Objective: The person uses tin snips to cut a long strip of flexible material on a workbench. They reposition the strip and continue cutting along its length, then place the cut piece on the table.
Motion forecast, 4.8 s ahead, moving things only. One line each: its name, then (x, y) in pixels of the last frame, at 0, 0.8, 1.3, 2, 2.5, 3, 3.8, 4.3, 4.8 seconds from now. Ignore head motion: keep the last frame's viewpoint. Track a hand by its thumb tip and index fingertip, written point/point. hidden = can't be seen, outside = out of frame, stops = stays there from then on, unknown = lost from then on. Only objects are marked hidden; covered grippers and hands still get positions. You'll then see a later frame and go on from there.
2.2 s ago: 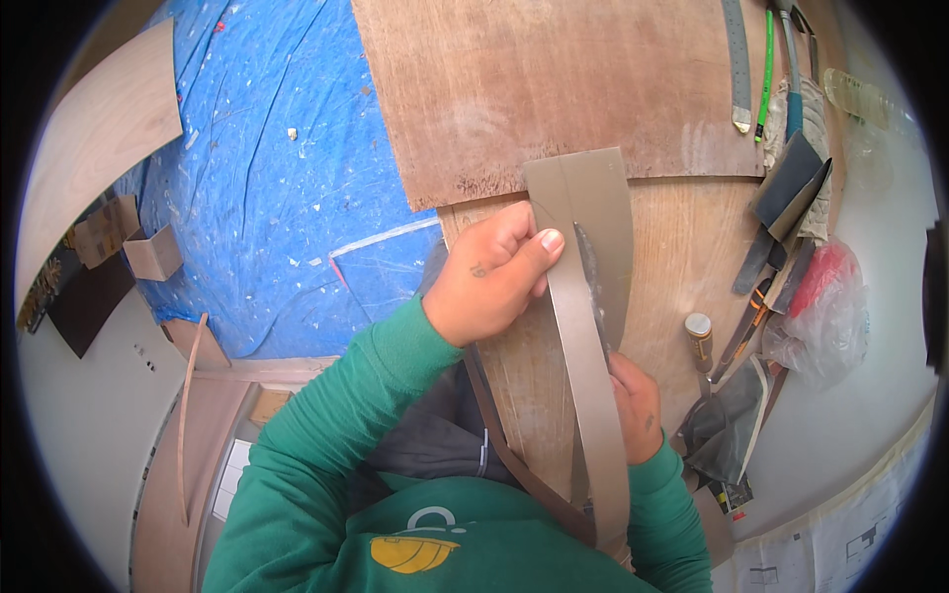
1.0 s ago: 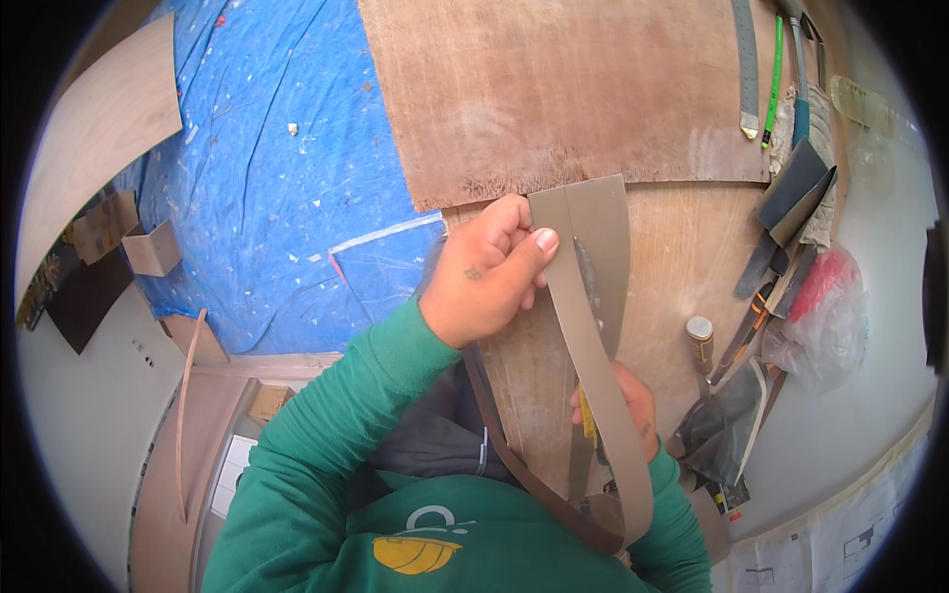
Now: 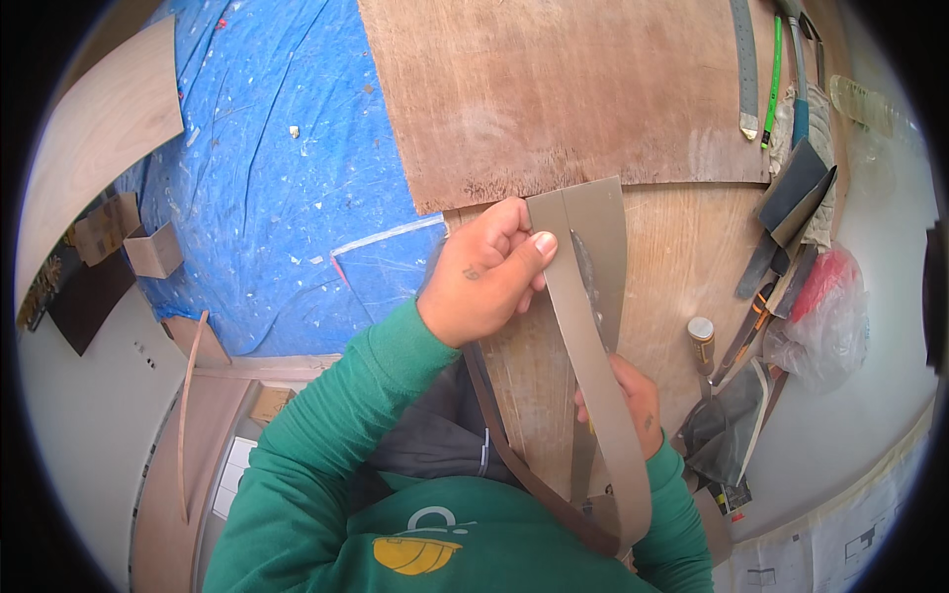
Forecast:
yellow-handled tin snips: (596, 319) (598, 315) (597, 310) (597, 305) (595, 299) (595, 292) (594, 290) (595, 288) (649, 312)
long narrow taupe laminate strip: (623, 452) (619, 452) (619, 450) (613, 449) (609, 449) (604, 447) (607, 448) (628, 453) (616, 458)
wider taupe laminate strip: (609, 289) (609, 291) (610, 291) (610, 290) (609, 290) (609, 289) (609, 289) (538, 317) (538, 317)
left hand: (550, 238)/(551, 239) (550, 238)/(552, 238) (551, 242)/(553, 241) (552, 244)/(556, 242) (550, 243)/(555, 241) (554, 242)/(553, 248) (552, 242)/(553, 247) (553, 237)/(548, 247) (515, 219)/(518, 226)
right hand: (594, 380)/(584, 369) (596, 377)/(578, 369) (596, 366)/(578, 368) (596, 361)/(584, 370) (596, 354)/(578, 369) (595, 352)/(578, 353) (595, 347)/(577, 355) (593, 338)/(575, 341) (648, 368)/(609, 334)

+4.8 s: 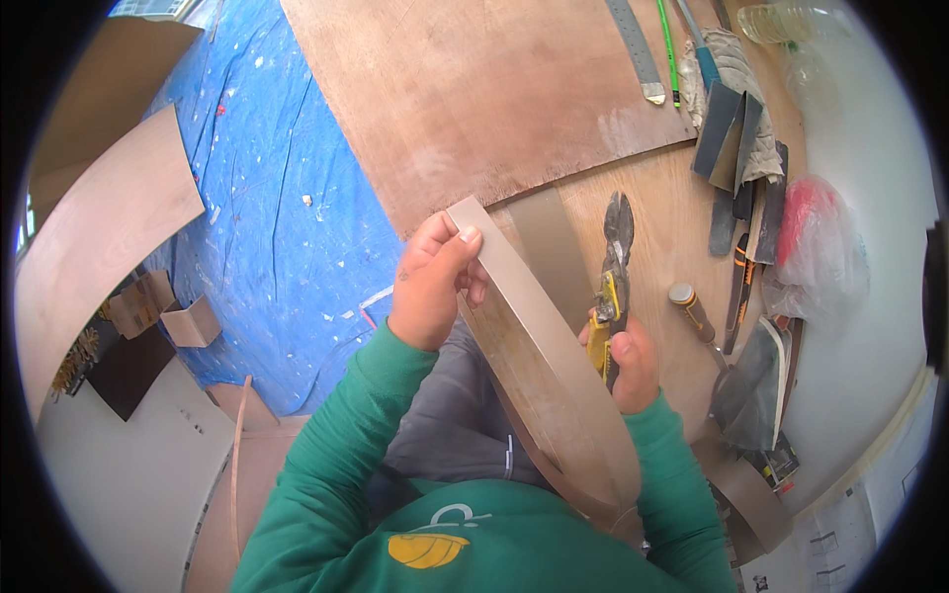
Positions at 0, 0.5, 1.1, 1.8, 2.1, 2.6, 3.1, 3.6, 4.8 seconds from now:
long narrow taupe laminate strip: (607, 423) (534, 400) (516, 388) (531, 433) (601, 498) (643, 480) (600, 393) (561, 369) (589, 371)
left hand: (470, 231)/(477, 237) (511, 269)/(517, 273) (521, 239)/(530, 244) unknown
right hand: (622, 335)/(592, 317) (591, 313)/(651, 277) (601, 339)/(668, 306) (532, 492)/(551, 466) (619, 574)/(636, 545) outside (637, 510)/(642, 502) (571, 420)/(597, 400) (577, 390)/(586, 369)

